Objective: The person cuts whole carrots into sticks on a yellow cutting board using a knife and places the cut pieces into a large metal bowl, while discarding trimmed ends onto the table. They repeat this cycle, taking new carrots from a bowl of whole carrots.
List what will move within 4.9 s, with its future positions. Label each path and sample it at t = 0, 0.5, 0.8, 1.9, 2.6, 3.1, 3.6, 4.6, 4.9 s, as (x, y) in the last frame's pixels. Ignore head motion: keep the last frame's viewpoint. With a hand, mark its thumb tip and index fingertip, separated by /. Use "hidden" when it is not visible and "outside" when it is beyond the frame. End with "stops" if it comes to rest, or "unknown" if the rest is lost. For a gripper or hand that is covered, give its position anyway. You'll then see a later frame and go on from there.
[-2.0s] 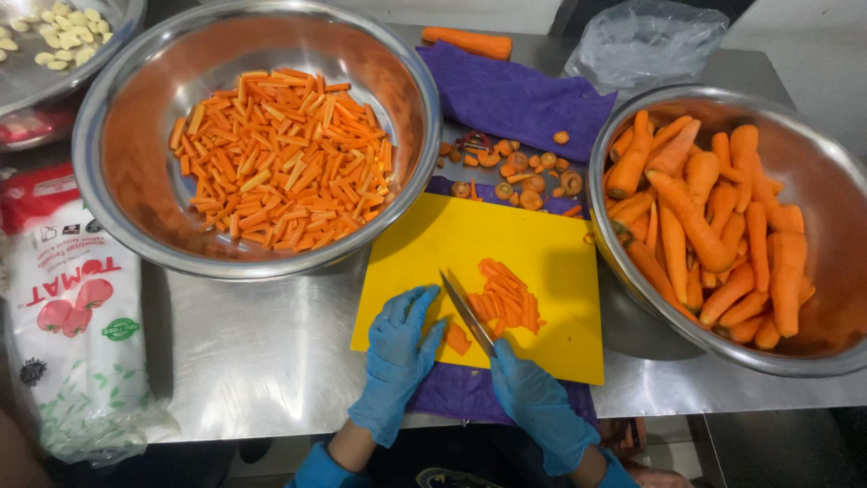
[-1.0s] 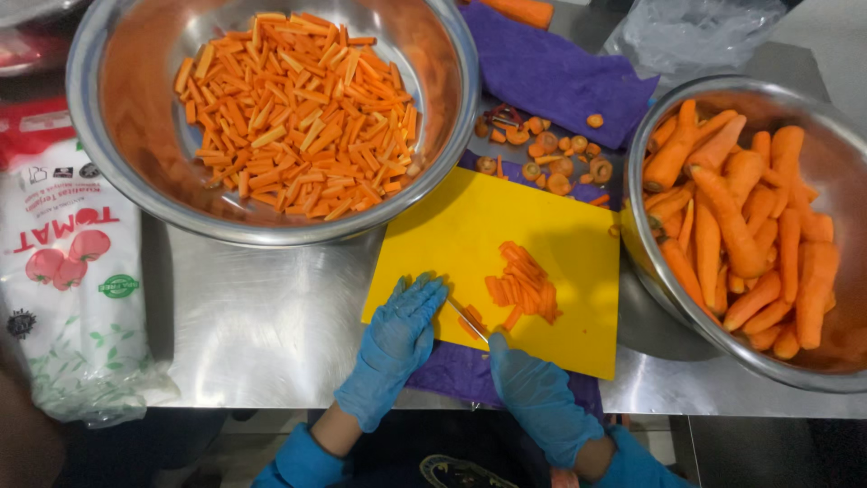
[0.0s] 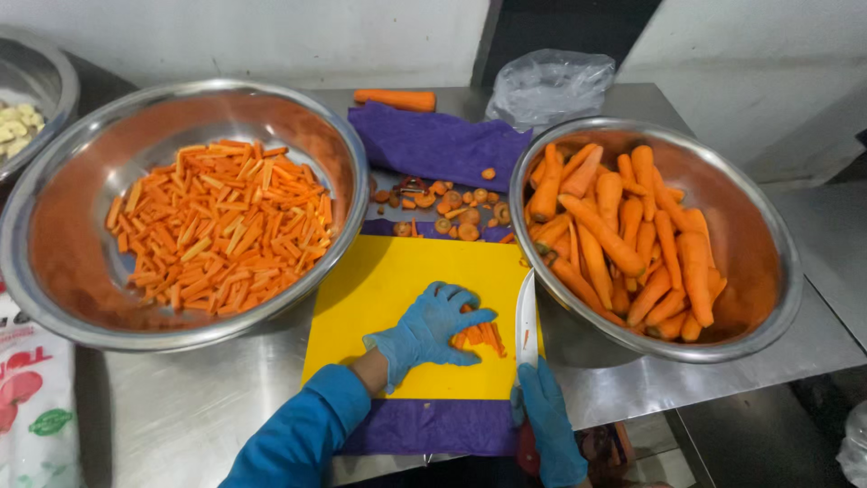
kitchen knife with red handle: (527, 355) (525, 358) (526, 360) (523, 362) (541, 381) (538, 376) (541, 375) (511, 372) (544, 369)
large handful of carrot sticks: (470, 327) (449, 319) (402, 274) hidden hidden hidden hidden hidden hidden
small handful of carrot sticks: hidden (486, 335) (486, 335) (493, 329) (393, 253) hidden hidden hidden hidden
few carrot sticks: hidden hidden hidden hidden (429, 334) (432, 337) (305, 238) hidden hidden
left hand: (476, 365)/(495, 314) (470, 326)/(465, 307) (420, 270)/(415, 261) (491, 345)/(499, 326) (403, 240)/(399, 248) (429, 344)/(437, 316) (325, 255)/(311, 215) (388, 341)/(383, 293) (367, 365)/(329, 322)
right hand: (522, 370)/(515, 363) (519, 370)/(510, 360) (522, 374)/(515, 361) (517, 377)/(510, 365) (536, 396)/(528, 391) (533, 394)/(527, 382) (533, 387)/(527, 377) (535, 398)/(527, 379) (540, 396)/(549, 358)

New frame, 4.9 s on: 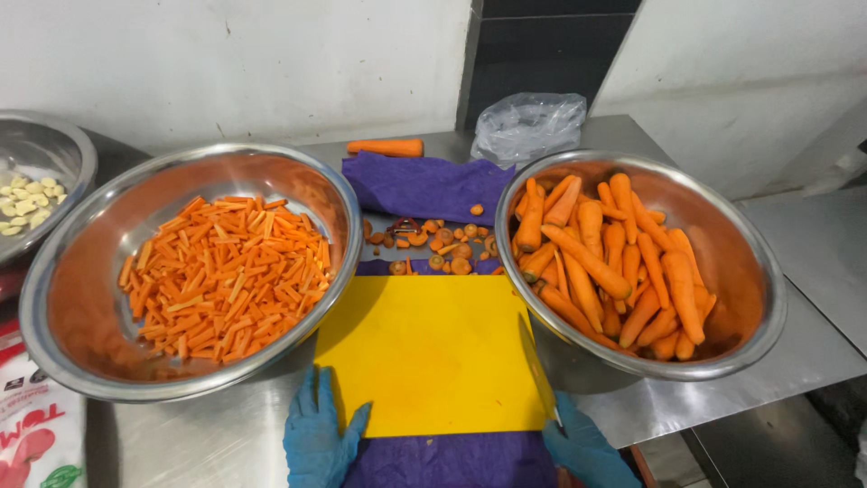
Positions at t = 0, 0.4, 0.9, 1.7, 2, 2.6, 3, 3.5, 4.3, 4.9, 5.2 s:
kitchen knife with red handle: (546, 397) (436, 280) (516, 417) (510, 409) (473, 371) (473, 373) (468, 368) (458, 338) (444, 384) (434, 382) (437, 383)
long curved carrot: (588, 260) (588, 260) (588, 260) (416, 384) (415, 386) (413, 387) (412, 391) (407, 379) (389, 412) (384, 409) (378, 407)
trimmed carrot top: hidden hidden hidden hidden hidden hidden hidden (450, 325) (425, 230) stops
left hand: (369, 404)/(330, 362) (374, 433)/(338, 392) (436, 384)/(427, 338) (443, 371)/(433, 342) (444, 378)/(431, 350) (446, 376)/(431, 351) (443, 369)/(446, 326) (438, 364)/(425, 335) (387, 442)/(357, 420) (381, 439)/(357, 415) (363, 439)/(342, 411)
right hand: (544, 425)/(550, 385) (453, 301)/(445, 274) (515, 422)/(514, 391) (490, 402)/(496, 376) (483, 402)/(490, 372) (492, 406)/(494, 379) (488, 404)/(488, 377) (479, 352)/(470, 328) (463, 419)/(451, 374) (459, 408)/(431, 369) (469, 419)/(449, 374)

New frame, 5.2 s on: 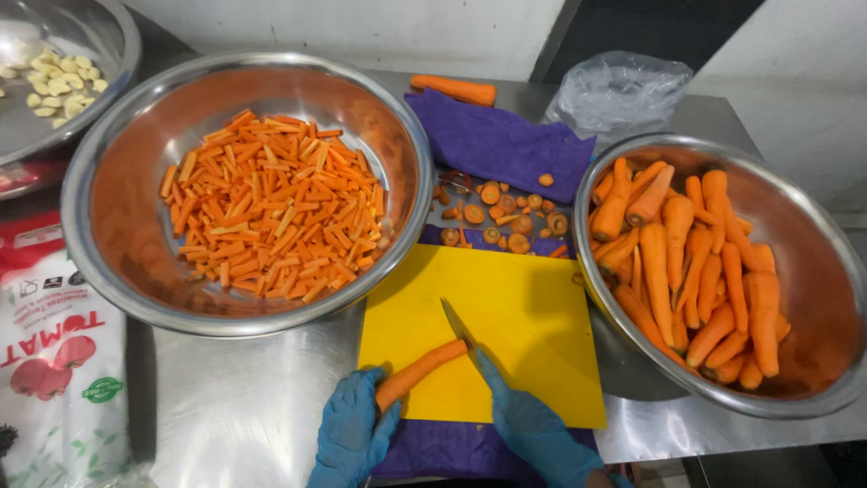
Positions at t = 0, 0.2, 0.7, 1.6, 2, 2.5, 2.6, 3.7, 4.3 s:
kitchen knife with red handle: (474, 355) (526, 335) (491, 370) (475, 379) (455, 363) (454, 384) (451, 381) (450, 389) (441, 388)
long curved carrot: (417, 371) (431, 362) (450, 353) (448, 354) (448, 351) (446, 352) (446, 349) (496, 338) (496, 338)
left hand: (399, 401)/(381, 370) (413, 392)/(399, 360) (433, 386)/(423, 353) (428, 395)/(410, 370) (424, 392)/(407, 367) (427, 391)/(411, 366) (426, 390)/(411, 366) (428, 397)/(402, 350) (396, 389)/(417, 337)
right hand: (501, 398)/(488, 349) (525, 364)/(531, 335) (511, 401)/(516, 380) (490, 415)/(496, 401) (470, 390)/(475, 372) (467, 414)/(475, 400) (469, 412)/(475, 399) (463, 424)/(466, 397) (452, 422)/(457, 399)

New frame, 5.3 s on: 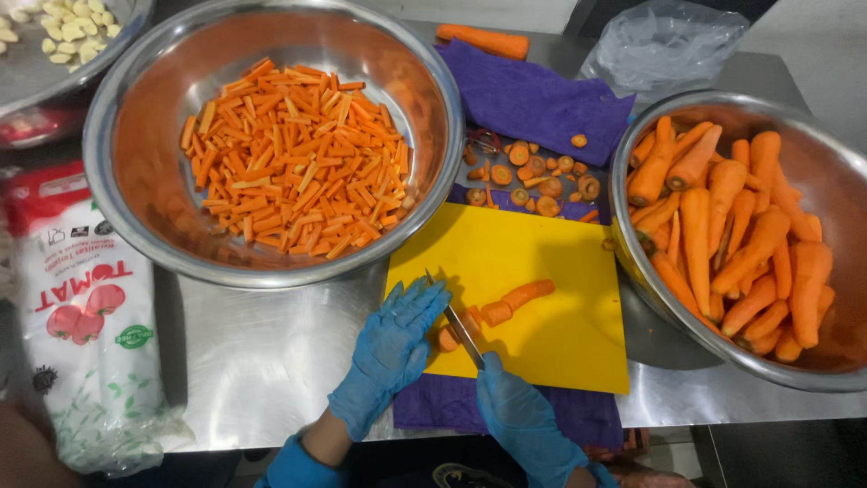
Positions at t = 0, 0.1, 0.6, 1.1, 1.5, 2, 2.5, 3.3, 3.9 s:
kitchen knife with red handle: (470, 346) (469, 351) (455, 357) (484, 348) (507, 344) (491, 347) (485, 349) (482, 348) (507, 326)
thick carrot chunk: (448, 338) (448, 338) (448, 338) (431, 410) (445, 415) (468, 331) (468, 331) (468, 331) (460, 327)
left hand: (414, 342)/(442, 294) (410, 344)/(439, 297) (407, 350)/(423, 306) (433, 427)/(439, 389) (449, 429)/(451, 399) (471, 353)/(459, 298) (446, 331)/(474, 293) (455, 323)/(468, 290) (480, 338)/(464, 316)
right hand: (480, 385)/(487, 359) (481, 389)/(486, 367) (469, 388)/(473, 379) (493, 370)/(500, 358) (512, 370)/(522, 355) (500, 379)/(507, 359) (494, 386)/(501, 361) (492, 383)/(500, 365) (465, 315)/(474, 297)

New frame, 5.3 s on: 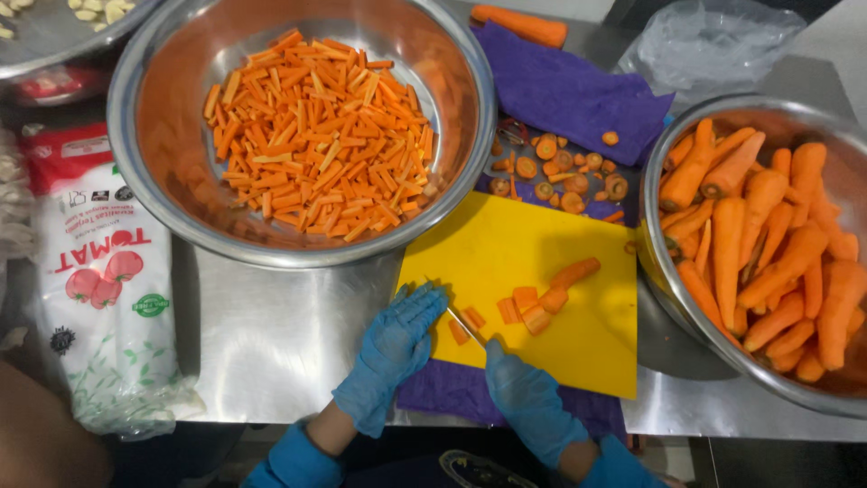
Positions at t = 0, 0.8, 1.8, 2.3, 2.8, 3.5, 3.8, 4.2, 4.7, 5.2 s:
kitchen knife with red handle: (477, 338) (472, 351) (546, 342) (559, 353) (553, 351) (514, 337) (513, 335) (513, 341) (511, 337) (531, 340)
thick carrot chunk: (465, 325) (465, 325) (502, 321) (484, 316) hidden hidden hidden hidden hidden hidden
flat carrot slice: (526, 298) (526, 298) (526, 298) (526, 298) (526, 298) (502, 324) stops
left hand: (422, 329)/(446, 300) (449, 354)/(460, 286) (503, 347)/(524, 305) (508, 329)/(494, 313) (504, 232)/(511, 177) (488, 337)/(494, 302) (499, 342)/(499, 308) (470, 320)/(505, 291) (464, 321)/(497, 293) (492, 340)/(509, 302)
right hand: (499, 361)/(500, 361) (478, 390)/(491, 359) (539, 364)/(533, 362) (552, 372)/(543, 369) (543, 367)/(537, 365) (512, 363)/(524, 345) (514, 359)/(526, 343) (525, 372)/(529, 357) (524, 369)/(527, 354) (540, 366)/(546, 345)

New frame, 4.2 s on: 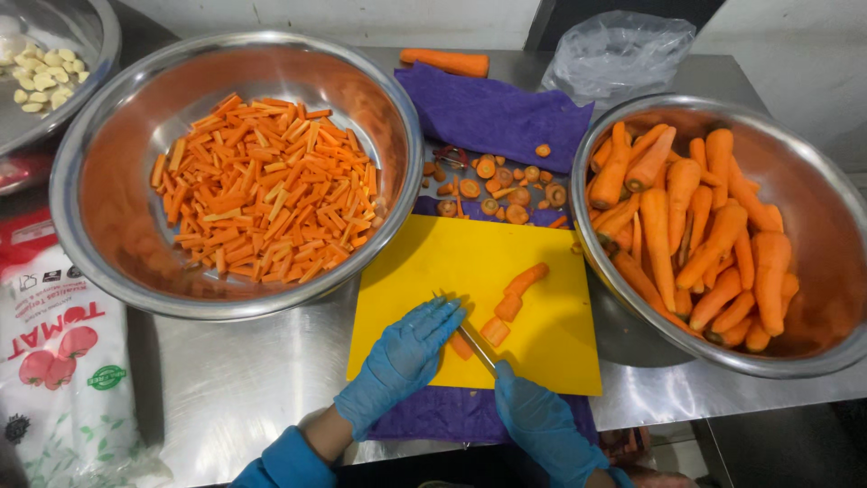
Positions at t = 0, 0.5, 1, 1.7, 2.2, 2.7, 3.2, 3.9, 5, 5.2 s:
kitchen knife with red handle: (485, 357) (482, 353) (499, 352) (536, 360) (529, 360) (490, 357) (484, 353) (489, 356) (497, 341) (554, 344)
flat carrot slice: (494, 331) (494, 331) (494, 331) (494, 331) (489, 364) (469, 352) (469, 352) (469, 352) (469, 352) (478, 338)
left hand: (431, 342)/(458, 308) (427, 343)/(453, 312) (456, 358)/(466, 318) (382, 227)/(341, 184) (485, 354)/(491, 340) (450, 358)/(455, 321) (433, 364)/(450, 325) (445, 372)/(439, 325) (458, 352)/(451, 298) (471, 333)/(481, 312)
right hand: (500, 386)/(503, 370) (499, 383)/(500, 367) (511, 377)/(514, 355) (534, 383)/(530, 381) (528, 384)/(522, 380) (501, 384)/(507, 368) (515, 367)/(512, 360) (504, 371)/(507, 365) (511, 362)/(511, 370) (552, 363)/(541, 363)

